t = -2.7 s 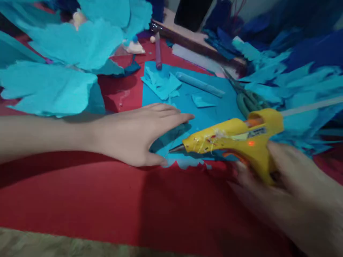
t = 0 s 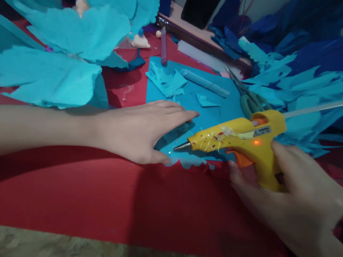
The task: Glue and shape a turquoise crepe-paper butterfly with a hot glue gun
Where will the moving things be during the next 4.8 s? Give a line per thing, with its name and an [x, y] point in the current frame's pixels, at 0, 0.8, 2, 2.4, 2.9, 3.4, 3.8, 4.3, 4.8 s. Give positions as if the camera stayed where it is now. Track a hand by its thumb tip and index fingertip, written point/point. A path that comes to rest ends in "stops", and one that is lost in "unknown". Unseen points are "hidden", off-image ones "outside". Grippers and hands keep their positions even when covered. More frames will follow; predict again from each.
yellow hot glue gun: [248, 138] [248, 140] [253, 139] [253, 143] [246, 141] [251, 133] [255, 130] [258, 127] [259, 125]
turquoise crepe-paper butterfly wing: [182, 153] [182, 154] [183, 155] [181, 150] [181, 153] [182, 150] [182, 150] [185, 145] [190, 143]
long translucent glue stick: [315, 109] [309, 111] [313, 113] [315, 111] [309, 111] [312, 110] [321, 108] outside hidden
left hand: [171, 161]/[197, 118] [172, 162]/[197, 118] [172, 164]/[196, 121] [171, 162]/[199, 123] [171, 162]/[197, 122] [173, 164]/[200, 122] [175, 163]/[198, 122] [168, 157]/[193, 114] [175, 165]/[190, 108]
right hand: [227, 155]/[248, 147] [232, 160]/[251, 138] [240, 158]/[256, 145] [233, 161]/[245, 153] [230, 161]/[246, 146] [234, 154]/[256, 136] [236, 150]/[262, 131] [242, 149]/[270, 131] [266, 148]/[280, 126]

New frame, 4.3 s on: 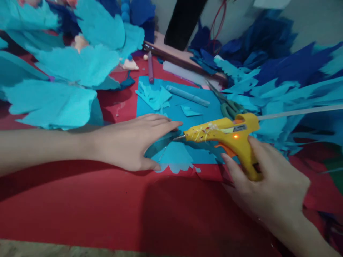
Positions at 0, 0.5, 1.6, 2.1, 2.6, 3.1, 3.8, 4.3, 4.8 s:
yellow hot glue gun: [230, 134] [229, 133] [243, 134] [249, 135] [255, 138] [251, 140] [252, 140] [252, 140] [248, 142]
turquoise crepe-paper butterfly wing: [173, 153] [174, 152] [167, 143] stops
long translucent glue stick: [301, 112] outside outside hidden hidden hidden hidden hidden hidden
left hand: [160, 165]/[179, 125] [164, 172]/[175, 121] outside/[332, 98] outside outside outside outside outside outside
right hand: [221, 153]/[240, 137] [236, 152]/[244, 133] [253, 152]/[269, 135] [243, 154]/[276, 134] [289, 156]/[272, 140] [285, 156]/[267, 142] [291, 155]/[265, 143] [293, 157]/[265, 142] [283, 157]/[262, 142]

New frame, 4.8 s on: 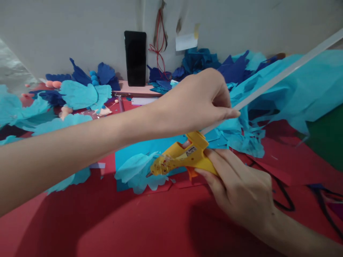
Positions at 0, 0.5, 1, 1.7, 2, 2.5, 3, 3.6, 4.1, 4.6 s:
turquoise crepe-paper butterfly wing: [138, 173] [138, 173] [138, 173] [141, 169] [140, 171] [142, 172] [142, 174] stops
long translucent glue stick: [273, 82] [248, 103] [222, 118] [207, 129] [205, 130] [201, 133] [194, 139] [195, 140] [198, 137] [193, 138]
left hand: [237, 114]/[222, 124] [222, 108]/[205, 118] unknown
right hand: [198, 166]/[200, 152] [195, 168]/[198, 153] [189, 173]/[193, 158] [186, 169]/[191, 158] [183, 171]/[191, 157] [176, 177]/[189, 161] [179, 176]/[186, 165] [181, 179]/[190, 172] [182, 173]/[189, 164] [179, 176]/[191, 173]

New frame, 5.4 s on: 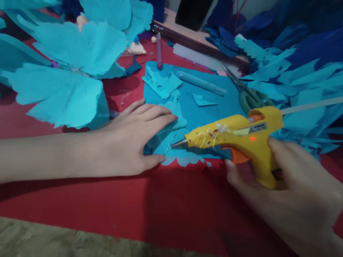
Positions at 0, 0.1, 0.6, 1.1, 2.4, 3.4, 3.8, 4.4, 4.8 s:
yellow hot glue gun: [245, 135] [238, 140] [247, 135] [249, 131] [249, 129] [249, 134] [242, 139] [251, 132] [252, 127]
long translucent glue stick: [312, 106] [307, 106] [316, 107] [315, 106] [315, 106] [318, 106] [311, 107] [320, 106] [324, 105]
right hand: [224, 154]/[244, 143] [223, 156]/[241, 144] [226, 153]/[245, 150] [235, 151]/[249, 143] [230, 149]/[253, 141] [228, 152]/[245, 151] [227, 154]/[247, 161] [229, 153]/[245, 147] [233, 148]/[256, 136]

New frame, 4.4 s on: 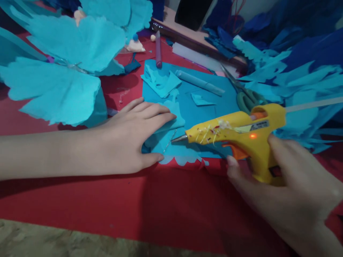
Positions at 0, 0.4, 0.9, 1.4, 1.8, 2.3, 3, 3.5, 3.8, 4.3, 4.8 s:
yellow hot glue gun: [247, 131] [249, 126] [253, 123] [286, 113] [307, 104] hidden outside outside outside [278, 113] [288, 119]
turquoise crepe-paper butterfly wing: [171, 141] [172, 140] [173, 139] [175, 137] [199, 134] [180, 137] [190, 139] [196, 128] [187, 129] [192, 125] [187, 128]
left hand: [160, 152]/[174, 119] [160, 151]/[174, 118] [160, 150]/[174, 118] [160, 149]/[175, 116] [164, 131]/[205, 119] [168, 196]/[185, 134] [202, 191]/[196, 119] [192, 244]/[258, 159] [181, 242]/[208, 162] [163, 226]/[225, 157] [158, 210]/[206, 145]
right hand: [226, 152]/[242, 146] [229, 147]/[252, 136] [229, 146]/[256, 129] [253, 141]/[271, 140] [280, 136]/[282, 123] [333, 131]/[323, 117] [338, 127]/[318, 113] [322, 127]/[309, 115] [331, 118]/[289, 122] [251, 128]/[256, 131] [264, 126]/[273, 127]

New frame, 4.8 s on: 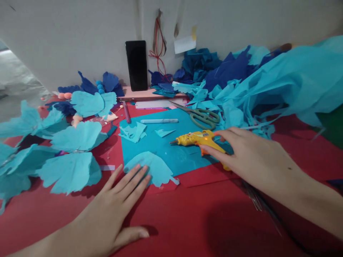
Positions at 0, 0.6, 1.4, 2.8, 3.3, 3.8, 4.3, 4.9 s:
turquoise crepe-paper butterfly wing: [151, 168] [156, 169] [158, 166] [147, 168] [147, 168] [145, 169] [145, 168] [148, 165]
long translucent glue stick: [241, 129] hidden hidden hidden hidden [226, 136] stops
left hand: [150, 236]/[157, 178] [163, 203]/[162, 162] [161, 178]/[164, 180] [134, 172]/[143, 172] [134, 173]/[143, 172] [135, 173]/[142, 173] [135, 172]/[142, 174] [144, 171]/[151, 170]
right hand: [201, 145]/[213, 141] [169, 119]/[165, 121] [164, 117]/[161, 120] [153, 157]/[160, 159] [162, 161]/[166, 164] [171, 187]/[155, 180] [166, 188]/[151, 177] [165, 189]/[151, 179]

